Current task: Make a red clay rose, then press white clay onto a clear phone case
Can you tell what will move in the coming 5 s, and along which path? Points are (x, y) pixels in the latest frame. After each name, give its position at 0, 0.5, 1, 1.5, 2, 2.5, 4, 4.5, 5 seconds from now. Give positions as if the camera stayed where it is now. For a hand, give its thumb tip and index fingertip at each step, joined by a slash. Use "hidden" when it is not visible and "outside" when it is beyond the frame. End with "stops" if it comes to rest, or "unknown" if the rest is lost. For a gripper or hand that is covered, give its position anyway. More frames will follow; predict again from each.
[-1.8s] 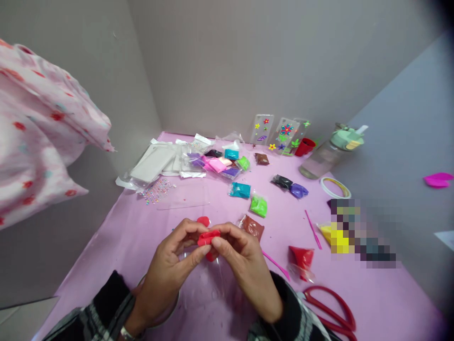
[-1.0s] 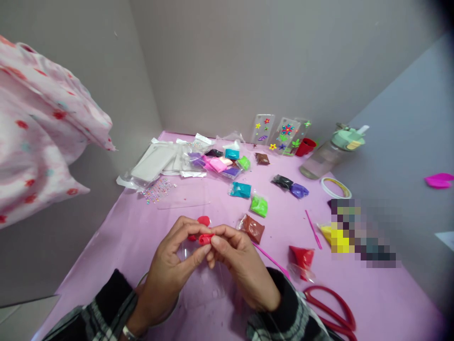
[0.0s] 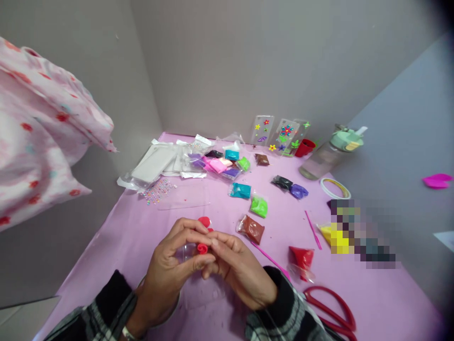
red clay rose: (202, 248) (202, 244) (202, 245) (204, 246) (203, 249) (190, 231) (208, 240) (209, 240) (206, 238)
red clay petal: (212, 255) (212, 255) (212, 255) (212, 255) (212, 255) (212, 255) (219, 234) (216, 237) (213, 235)
left hand: (213, 251)/(214, 246) (210, 247)/(214, 240) (211, 249)/(212, 245) (212, 250)/(216, 239) (211, 250)/(217, 240) (198, 233)/(194, 221) (209, 245)/(205, 235) (211, 245)/(212, 236) (208, 242)/(206, 237)
right hand: (211, 239)/(200, 245) (211, 243)/(201, 242) (212, 245)/(204, 239) (212, 245)/(205, 242) (210, 243)/(199, 243) (220, 235)/(217, 239) (218, 235)/(218, 235) (215, 241)/(215, 239) (214, 241)/(214, 237)

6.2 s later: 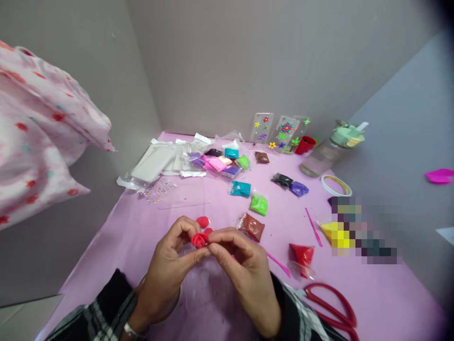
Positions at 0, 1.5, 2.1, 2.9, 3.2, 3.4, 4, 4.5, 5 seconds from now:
red clay rose: (199, 241) (194, 228) (197, 227) (205, 234) (206, 234) (206, 232) (208, 230) stops
red clay petal: (208, 231) (208, 234) (205, 240) (214, 231) (216, 232) (216, 231) (220, 230) (221, 231) (216, 232)
left hand: (211, 243)/(196, 243) (202, 232)/(194, 225) (202, 232)/(197, 224) (208, 239)/(204, 233) (210, 242)/(206, 237) (208, 238)/(208, 232) (207, 235)/(207, 228) (209, 237)/(208, 236) (208, 238)/(204, 233)
right hand: (209, 244)/(208, 241) (209, 238)/(213, 235) (209, 236)/(207, 235) (216, 235)/(213, 235) (222, 232)/(219, 232) (219, 233)/(217, 230) (217, 233)/(216, 230) (217, 234)/(215, 233) (216, 236)/(214, 236)

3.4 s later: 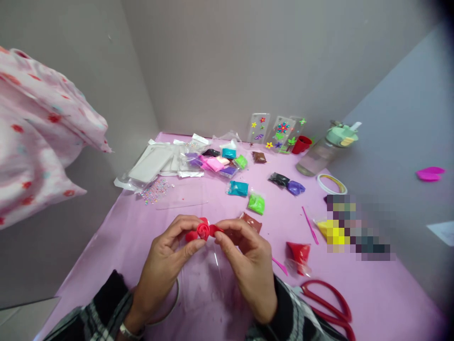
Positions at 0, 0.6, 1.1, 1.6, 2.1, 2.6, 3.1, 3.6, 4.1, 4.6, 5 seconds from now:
red clay rose: (203, 231) (205, 230) (208, 232) (207, 232) (204, 235) (201, 237) (187, 223) (184, 217) (188, 223) (199, 231) (199, 230)
left hand: (206, 237)/(205, 231) (205, 234)/(205, 227) (206, 237)/(206, 236) (205, 237)/(202, 232) (207, 238)/(204, 232) (207, 240)/(197, 237) (195, 227)/(187, 220) (189, 223)/(181, 210) (194, 226)/(189, 218) (205, 237)/(197, 231) (205, 235)/(196, 230)
right hand: (216, 232)/(215, 229) (214, 232)/(214, 229) (215, 233)/(212, 233) (213, 236)/(211, 236) (212, 236)/(211, 237) (206, 241)/(203, 236) (214, 227)/(209, 230) (203, 223)/(202, 220) (200, 224)/(197, 226) (211, 223)/(209, 223) (208, 226)/(206, 226)

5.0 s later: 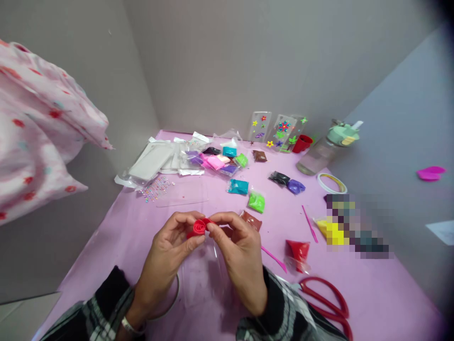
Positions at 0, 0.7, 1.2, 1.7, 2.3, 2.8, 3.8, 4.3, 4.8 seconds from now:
red clay rose: (199, 227) (199, 227) (195, 227) (195, 230) (196, 226) (199, 226) (183, 220) (181, 214) (173, 212)
left hand: (206, 232)/(197, 227) (205, 233)/(195, 230) (204, 233)/(193, 229) (201, 235)/(188, 226) (200, 232)/(194, 226) (203, 232)/(195, 226) (190, 223)/(179, 220) (191, 221)/(178, 210) (187, 217)/(173, 211)
right hand: (209, 223)/(207, 223) (206, 226)/(204, 226) (201, 231)/(201, 222) (196, 236)/(194, 228) (201, 230)/(198, 226) (201, 230)/(200, 223) (191, 233)/(190, 231) (191, 238)/(188, 236) (191, 234)/(187, 231)

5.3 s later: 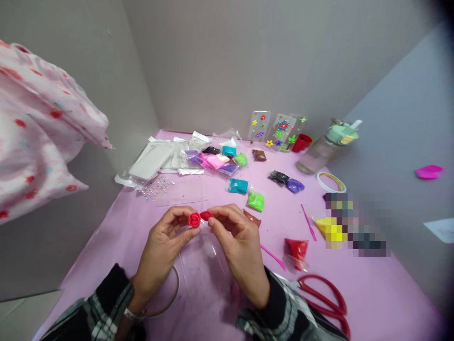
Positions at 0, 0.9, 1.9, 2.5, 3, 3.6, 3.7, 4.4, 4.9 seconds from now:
red clay rose: (194, 220) (192, 223) (207, 240) (211, 242) (213, 234) stops
red clay petal: (206, 216) (201, 224) (214, 237) (215, 240) hidden hidden hidden hidden hidden
left hand: (200, 226)/(194, 218) (202, 227)/(190, 215) (220, 245)/(207, 236) (218, 246)/(210, 240) (215, 242)/(209, 233) stops
right hand: (209, 218)/(204, 216) (230, 225)/(226, 211) (221, 255)/(221, 227) (212, 251)/(209, 238) (217, 246)/(213, 233) (218, 245)/(214, 231) (216, 247)/(212, 233) (388, 225)/(386, 211) (389, 230)/(388, 212)

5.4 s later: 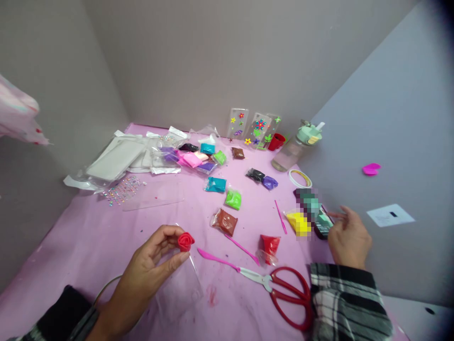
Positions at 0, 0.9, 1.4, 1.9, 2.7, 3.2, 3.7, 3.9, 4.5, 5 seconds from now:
red clay rose: (185, 242) (186, 243) (186, 243) (187, 244) (187, 243) (187, 244) (192, 246) (191, 247) (189, 250) (199, 231)
left hand: (189, 247)/(184, 240) (189, 248)/(183, 242) (189, 248)/(185, 242) (190, 249)/(185, 242) (191, 247)/(187, 242) (190, 248)/(186, 242) (193, 252)/(193, 239) (192, 252)/(192, 242) (185, 255)/(185, 246) (188, 247)/(189, 228)

